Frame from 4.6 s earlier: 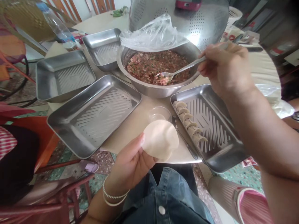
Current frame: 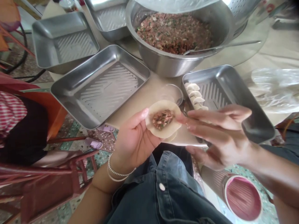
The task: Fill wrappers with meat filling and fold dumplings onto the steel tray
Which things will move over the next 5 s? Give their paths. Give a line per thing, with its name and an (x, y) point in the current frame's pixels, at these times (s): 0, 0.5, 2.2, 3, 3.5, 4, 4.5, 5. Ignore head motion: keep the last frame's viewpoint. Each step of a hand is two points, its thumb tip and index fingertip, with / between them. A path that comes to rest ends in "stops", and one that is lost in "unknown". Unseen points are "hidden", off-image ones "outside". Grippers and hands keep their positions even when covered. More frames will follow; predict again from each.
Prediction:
round dumpling wrapper: (164, 119) (166, 126) (172, 132) (172, 151) (180, 132) (172, 141) (168, 131) (174, 144)
left hand: (150, 109)/(171, 104) (151, 113)/(174, 113) (152, 113)/(181, 117) (167, 132)/(200, 124) (151, 139)/(183, 117) (157, 137)/(172, 113) (179, 152)/(166, 113) (182, 150)/(179, 118)
right hand: (190, 144)/(189, 134) (189, 146)/(181, 112) (199, 155)/(187, 157) (181, 148)/(182, 144) (187, 137)/(188, 131) (183, 133)/(179, 131) (173, 133)/(170, 131) (176, 135)/(169, 133)

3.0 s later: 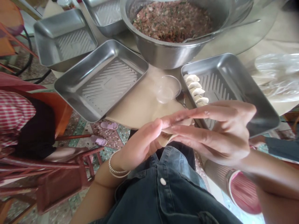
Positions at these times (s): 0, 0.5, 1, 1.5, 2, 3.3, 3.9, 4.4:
round dumpling wrapper: (167, 136) (175, 118) (167, 128) (164, 118) (169, 131) (170, 125) (168, 133) (165, 127)
left hand: (160, 116)/(193, 108) (146, 124)/(178, 104) (152, 123)/(167, 100) (173, 137)/(162, 101) (178, 137)/(173, 104) (164, 132)/(168, 124) (168, 126)/(176, 106) unknown
right hand: (177, 135)/(177, 129) (184, 124)/(183, 118) (179, 120)/(174, 118) (169, 121)/(165, 117) (172, 122)/(164, 119) (155, 169)/(185, 106) (163, 158)/(164, 122) (160, 174)/(182, 115)

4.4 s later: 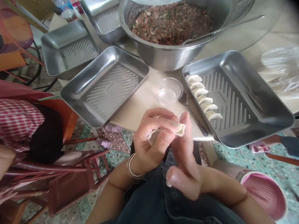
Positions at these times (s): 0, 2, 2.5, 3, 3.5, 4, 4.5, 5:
round dumpling wrapper: (168, 133) (176, 149) (179, 149) (182, 152) (209, 136) (216, 123) (218, 119) hidden
right hand: (165, 181)/(185, 119) (190, 150)/(182, 154) (192, 155)/(186, 152) (189, 159)/(182, 161) (220, 141)/(220, 133) (223, 126)/(214, 125) (219, 120)/(211, 118) (172, 118)/(172, 116)

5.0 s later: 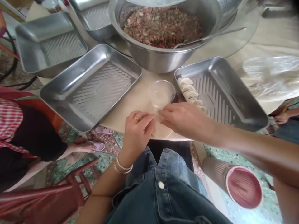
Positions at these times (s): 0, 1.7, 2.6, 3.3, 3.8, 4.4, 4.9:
long metal spoon: (209, 37) (209, 37) (209, 37) (200, 2) (211, 0) (203, 8) (206, 10)
round dumpling wrapper: (160, 126) (176, 132) (169, 122) (178, 120) (176, 118) (159, 105) (157, 82)
left hand: (154, 121)/(156, 116) (161, 129)/(174, 109) (161, 112)/(179, 106) (164, 107)/(185, 103) (165, 107)/(187, 102) (142, 93)/(163, 84) (141, 72)/(162, 63)
right hand: (164, 120)/(164, 118) (182, 123)/(178, 124) (219, 11)/outside outside/(195, 9) outside outside/(203, 10) outside/(214, 2)

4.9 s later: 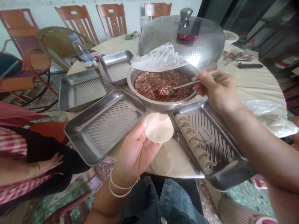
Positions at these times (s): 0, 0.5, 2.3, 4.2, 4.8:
long metal spoon: (189, 84) (181, 89) (189, 99) (188, 103) (188, 103)
round dumpling wrapper: (158, 128) (158, 130) (162, 150) (146, 159) (145, 162)
left hand: (147, 120)/(162, 112) (146, 123)/(160, 116) (149, 138)/(168, 134) (132, 150)/(152, 145) (127, 150)/(151, 146)
right hand: (199, 72)/(194, 80) (184, 78)/(181, 86) (205, 114)/(198, 105) (177, 191)/(161, 142) (164, 154)/(161, 134)

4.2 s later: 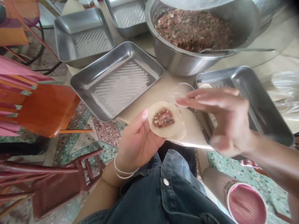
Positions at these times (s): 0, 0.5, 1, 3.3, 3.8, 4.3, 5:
round dumpling wrapper: (164, 119) (162, 121) (165, 120) (190, 146) (196, 131) (193, 136) (193, 130)
left hand: (148, 108)/(173, 104) (142, 107)/(172, 105) (142, 106)/(179, 101) (173, 128)/(217, 128) (169, 131)/(191, 110) (178, 140)/(200, 123) (204, 165)/(198, 116)
right hand: (211, 147)/(189, 98) (192, 111)/(183, 96) (176, 178)/(164, 131) (197, 147)/(199, 140) (208, 131)/(206, 126) (199, 132)/(202, 127) (202, 134)/(199, 126)

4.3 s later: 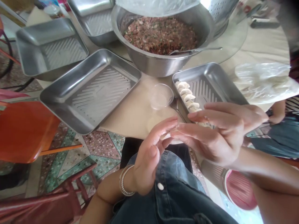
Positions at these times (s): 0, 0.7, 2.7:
round dumpling wrapper: (169, 136) (167, 130) (164, 137)
left hand: (154, 142)/(175, 122) (180, 163)/(169, 116) unknown
right hand: (176, 130)/(174, 126) (176, 132)/(171, 125) (157, 181)/(169, 120)

